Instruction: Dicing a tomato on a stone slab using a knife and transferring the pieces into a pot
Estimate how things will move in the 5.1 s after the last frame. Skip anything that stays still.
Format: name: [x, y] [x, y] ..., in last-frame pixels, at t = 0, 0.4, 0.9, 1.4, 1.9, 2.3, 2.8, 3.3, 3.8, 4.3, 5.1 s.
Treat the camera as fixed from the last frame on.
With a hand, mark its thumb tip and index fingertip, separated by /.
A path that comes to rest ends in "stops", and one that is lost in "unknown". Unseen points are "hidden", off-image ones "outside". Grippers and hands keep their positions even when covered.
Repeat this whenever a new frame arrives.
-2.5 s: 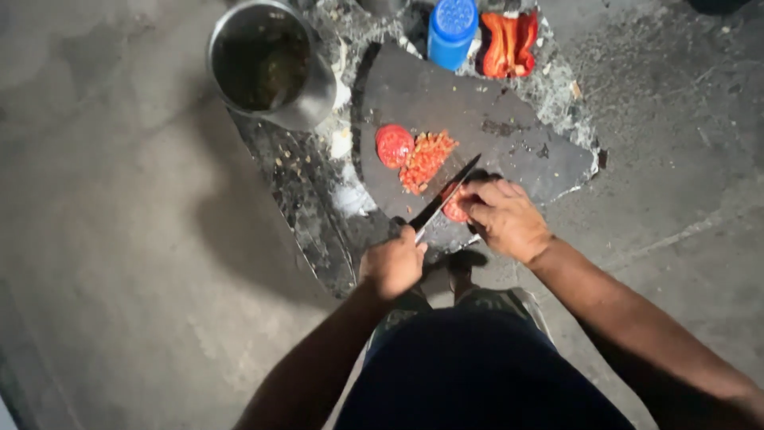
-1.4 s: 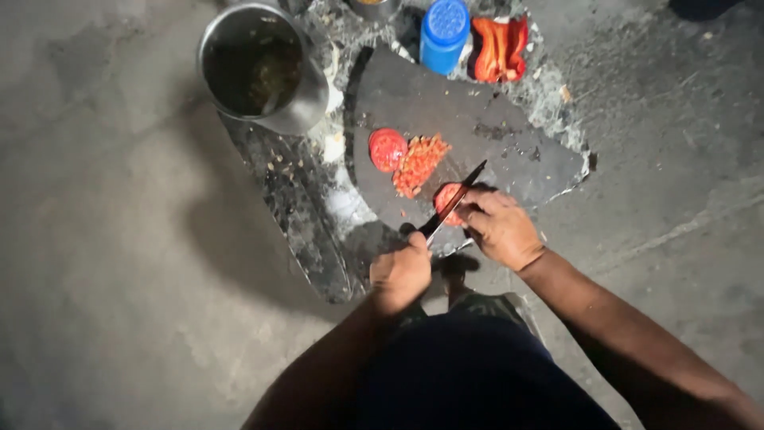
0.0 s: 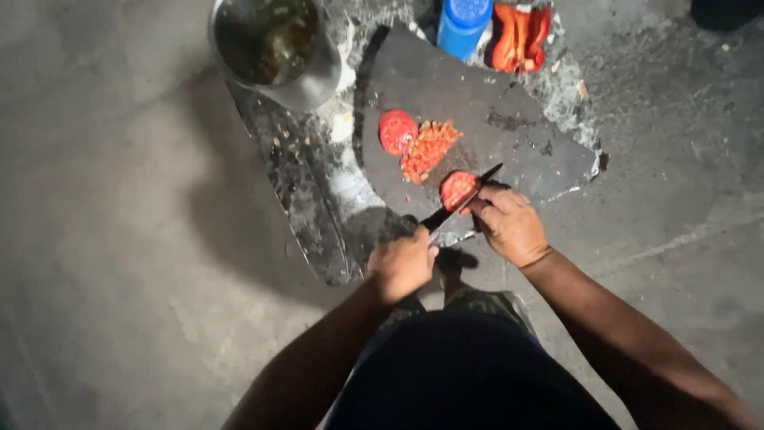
kitchen knife: [457, 208] [396, 221] [399, 228] [427, 204] [420, 202] [447, 188] [453, 184] [441, 206] [434, 207] [454, 191] [438, 217]
left hand: [432, 248]/[417, 239] [397, 267]/[376, 261] [393, 265]/[374, 259] [405, 246]/[396, 240] [415, 235]/[408, 230] [421, 229]/[416, 224] [427, 233]/[419, 224] [422, 248]/[408, 241] [415, 243]/[401, 236] [431, 230]/[423, 225] [406, 243]/[403, 242]
right hand: [470, 204]/[469, 203] [467, 209]/[448, 184] [455, 212]/[466, 172] [450, 201]/[455, 183] [449, 199]/[457, 182] [450, 199]/[457, 181] [454, 202]/[461, 185] stops

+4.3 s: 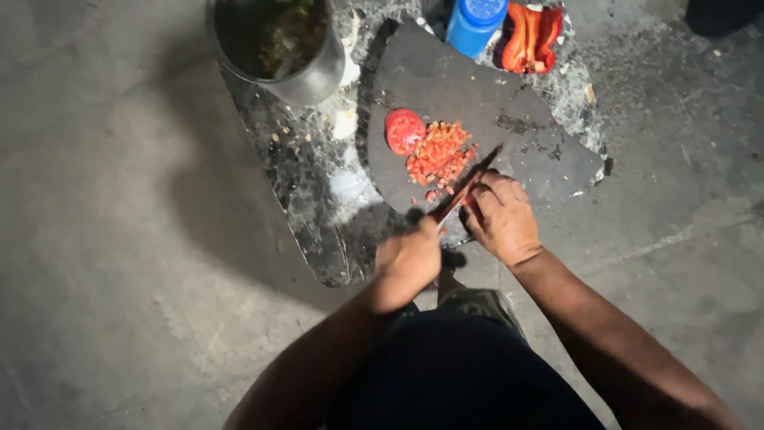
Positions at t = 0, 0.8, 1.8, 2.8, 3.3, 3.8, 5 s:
kitchen knife: [460, 196] [443, 221] [441, 203] [450, 198] [380, 221] [458, 219] [461, 201]
left hand: [437, 235]/[428, 230] [409, 247]/[406, 246] [428, 241]/[411, 234] [420, 230]/[416, 225] [345, 265]/[337, 269] [434, 262]/[418, 253] [444, 254]/[429, 240]
right hand: [464, 206]/[471, 192] [466, 205]/[472, 194] [473, 209]/[478, 201] [484, 184]/[487, 171] [442, 180]/[435, 157] [478, 211]/[485, 195] [480, 213]/[483, 208]

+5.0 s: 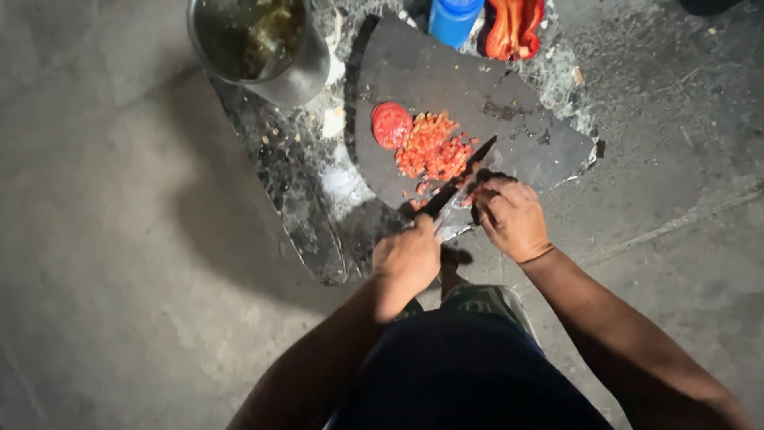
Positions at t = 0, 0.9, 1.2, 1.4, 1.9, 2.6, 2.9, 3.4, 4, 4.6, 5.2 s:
kitchen knife: [455, 191] [408, 209] [350, 238] [368, 246] [419, 215] [421, 177] [422, 169] [422, 185] [420, 183] [411, 206] [417, 205]
tomato end slice: [390, 124] [390, 124] [390, 124] [391, 131] [429, 109] [515, 207] [453, 200] [457, 186] [458, 180] [454, 191] [456, 183]
left hand: [440, 245]/[424, 232] [380, 250]/[374, 246] [322, 279]/[304, 282] [325, 285]/[313, 296] [401, 228]/[393, 225] [388, 208]/[374, 202] [391, 200]/[377, 194] [388, 225]/[379, 213] [383, 223]/[377, 214] [378, 239]/[369, 236] [388, 243]/[381, 236]
right hand: [475, 203]/[477, 197] [447, 181]/[437, 164] [413, 140]/[400, 105] [398, 138]/[376, 108] [424, 127]/[431, 106] [499, 217]/[515, 200] [447, 209]/[455, 187] [443, 207]/[467, 170] [448, 194]/[459, 191] stops

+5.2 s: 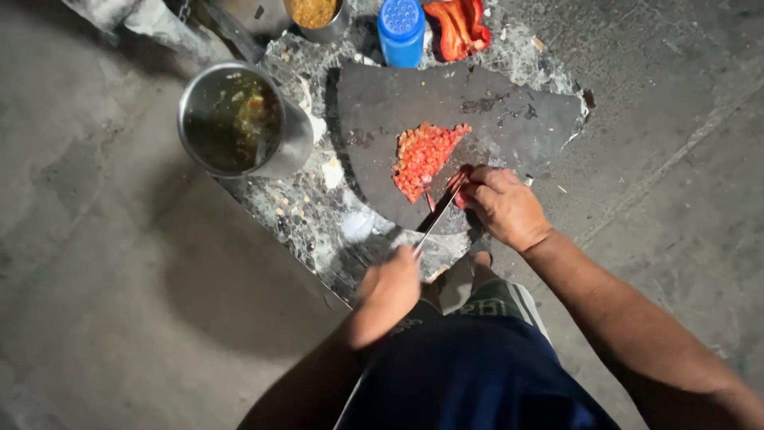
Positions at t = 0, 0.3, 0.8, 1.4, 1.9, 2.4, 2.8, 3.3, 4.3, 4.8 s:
kitchen knife: [434, 222] [440, 218] [415, 245] [422, 247] [449, 226] [476, 186] [429, 251] [441, 242] [367, 289] [411, 261]
tomato end slice: [462, 189] [462, 187] [461, 185] [462, 187] [462, 194] [462, 190] [462, 193] [464, 193] [449, 212] [462, 181]
left hand: [421, 268]/[413, 263] [425, 259]/[417, 254] [401, 289]/[390, 286] [406, 289]/[394, 286] [434, 267]/[433, 256] [454, 241]/[447, 233] [416, 293]/[402, 291] [416, 290]/[412, 289] [369, 341]/[357, 347] [408, 317]/[395, 313]
right hand: [460, 199]/[467, 193] [466, 198]/[473, 195] [464, 200]/[473, 196] [466, 200]/[475, 196] [470, 201]/[477, 202] [477, 200]/[479, 202] [479, 202]/[484, 205] [479, 203]/[482, 207] [459, 230]/[434, 192] [458, 198]/[462, 156]

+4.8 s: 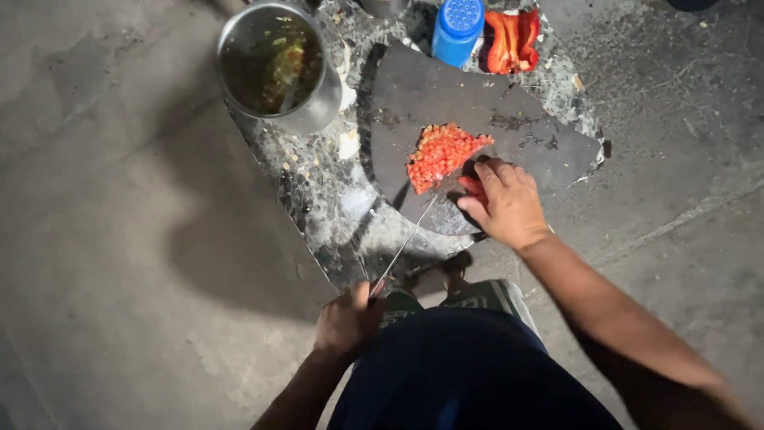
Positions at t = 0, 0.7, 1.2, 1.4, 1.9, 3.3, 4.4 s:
kitchen knife: [400, 250] [410, 231] [420, 204] [422, 197] [428, 203] [438, 210] [430, 204]
tomato end slice: [473, 189] [471, 195] [461, 186] [461, 179] [458, 182] [459, 189] [465, 187]
left hand: [381, 300]/[370, 293] [398, 275]/[382, 260] [395, 252]/[392, 222] [394, 249]/[395, 217] [391, 256]/[410, 224] [411, 262]/[425, 230] [418, 251]/[402, 227]
right hand: [463, 204]/[479, 165] [458, 212]/[483, 177] [446, 205]/[467, 177] [444, 207]/[467, 169] [449, 198]/[460, 191] [457, 204]/[462, 195] [466, 192]/[473, 175]

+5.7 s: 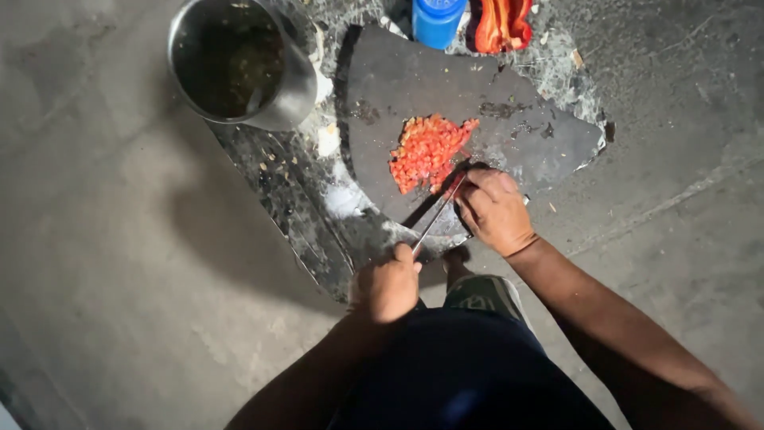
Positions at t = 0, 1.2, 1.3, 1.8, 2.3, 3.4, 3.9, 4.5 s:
kitchen knife: [434, 220] [438, 228] [441, 207] [455, 201] [448, 220] [445, 209] [443, 233] [452, 190]
left hand: [419, 267]/[401, 262] [421, 262]/[412, 260] [418, 257]/[405, 254] [427, 255]/[418, 243] [430, 268]/[416, 262] [419, 255]/[409, 254] [429, 276]/[416, 273] [427, 246]/[412, 229]
right hand: [454, 199]/[464, 197] [455, 201]/[464, 196] [455, 200]/[463, 193] [462, 204]/[468, 199] [471, 205]/[476, 199] [466, 205]/[476, 200] [466, 206]/[473, 201] [458, 201]/[463, 188]

